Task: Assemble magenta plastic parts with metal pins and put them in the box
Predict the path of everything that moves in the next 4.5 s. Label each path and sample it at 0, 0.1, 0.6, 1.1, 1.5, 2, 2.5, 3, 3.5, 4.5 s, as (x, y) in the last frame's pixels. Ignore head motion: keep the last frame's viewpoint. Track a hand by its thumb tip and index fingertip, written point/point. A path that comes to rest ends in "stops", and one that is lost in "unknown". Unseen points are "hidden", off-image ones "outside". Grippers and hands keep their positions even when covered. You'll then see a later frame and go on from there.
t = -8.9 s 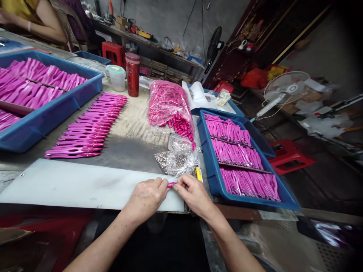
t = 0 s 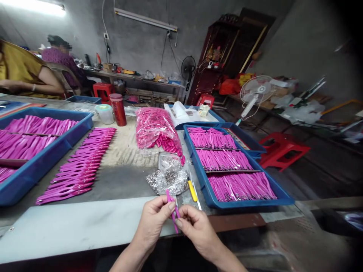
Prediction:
magenta plastic leg: (171, 209) (171, 209) (172, 211) (171, 211) (171, 212) (171, 213) (170, 211) (171, 203) (170, 202) (168, 191)
magenta plastic leg with metal tip: (178, 212) (177, 212) (176, 211) (175, 211) (174, 212) (174, 213) (173, 211) (172, 204) (172, 203) (168, 191)
left hand: (177, 203)/(177, 209) (177, 203)/(177, 207) (177, 205)/(177, 210) (176, 206)/(176, 214) (176, 207)/(177, 215) (176, 207)/(176, 217) (176, 203)/(173, 212) (176, 195)/(173, 204) (175, 195)/(174, 201) (170, 195)/(172, 203)
right hand: (175, 219)/(179, 224) (176, 217)/(177, 223) (175, 212)/(173, 218) (174, 215)/(173, 222) (174, 214)/(173, 223) (173, 215)/(173, 224) (172, 210)/(172, 219) (171, 203)/(171, 210) (171, 202)/(171, 209) (171, 187)/(166, 191)

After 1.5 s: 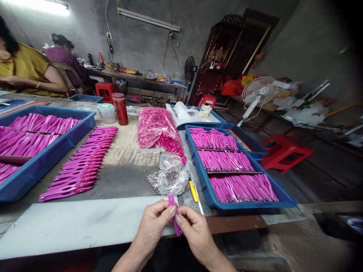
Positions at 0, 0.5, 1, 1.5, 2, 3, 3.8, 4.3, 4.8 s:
magenta plastic leg: (172, 212) (172, 213) (172, 211) (172, 203) (172, 202) (170, 191) (171, 197) stops
magenta plastic leg with metal tip: (176, 212) (175, 213) (174, 211) (174, 204) (173, 203) (170, 191) (172, 196) stops
left hand: (178, 207)/(179, 215) (178, 207)/(177, 217) (177, 203)/(175, 212) (178, 195)/(175, 204) (177, 195)/(175, 201) (172, 195)/(173, 203) (175, 192)/(170, 207) (174, 196)/(171, 210) (174, 197)/(171, 211)
right hand: (176, 214)/(174, 222) (175, 215)/(174, 224) (173, 210)/(174, 219) (173, 203)/(172, 210) (173, 201)/(173, 209) (173, 187)/(168, 191) (175, 182)/(172, 187) (174, 188)/(170, 193) (176, 189)/(172, 192)

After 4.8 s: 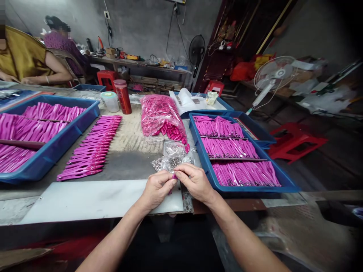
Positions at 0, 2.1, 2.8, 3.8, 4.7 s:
magenta plastic leg: (173, 178) (165, 174) (164, 175) (172, 188) (172, 191)
magenta plastic leg with metal tip: (174, 177) (166, 174) (165, 175) (173, 188) hidden
glossy magenta plastic cap: hidden hidden (175, 147) (180, 179) (177, 186)
left hand: (176, 179)/(173, 191) (163, 175)/(165, 171) (161, 177)/(164, 174) (170, 191)/(173, 188) (171, 194)/(173, 193)

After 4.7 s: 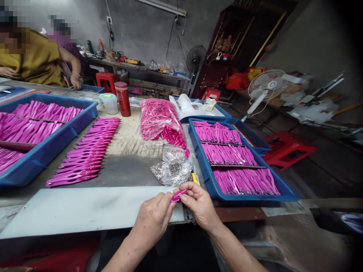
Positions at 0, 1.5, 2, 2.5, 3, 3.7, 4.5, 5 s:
glossy magenta plastic cap: (179, 194) (179, 200) (178, 199) (178, 197) (172, 193) stops
left hand: (173, 203)/(174, 202) (172, 204)/(173, 201) (172, 203)/(172, 201) (170, 201)/(170, 200) (164, 196)/(164, 196) (164, 195)/(164, 197) (163, 196)/(163, 198) (163, 196)/(163, 200)
right hand: (181, 195)/(182, 190) (179, 202)/(173, 199) (179, 201)/(174, 198) (178, 200)/(173, 193) (180, 171)/(176, 173) (174, 171)/(173, 172) (174, 168)/(175, 173) (173, 182)/(179, 188)

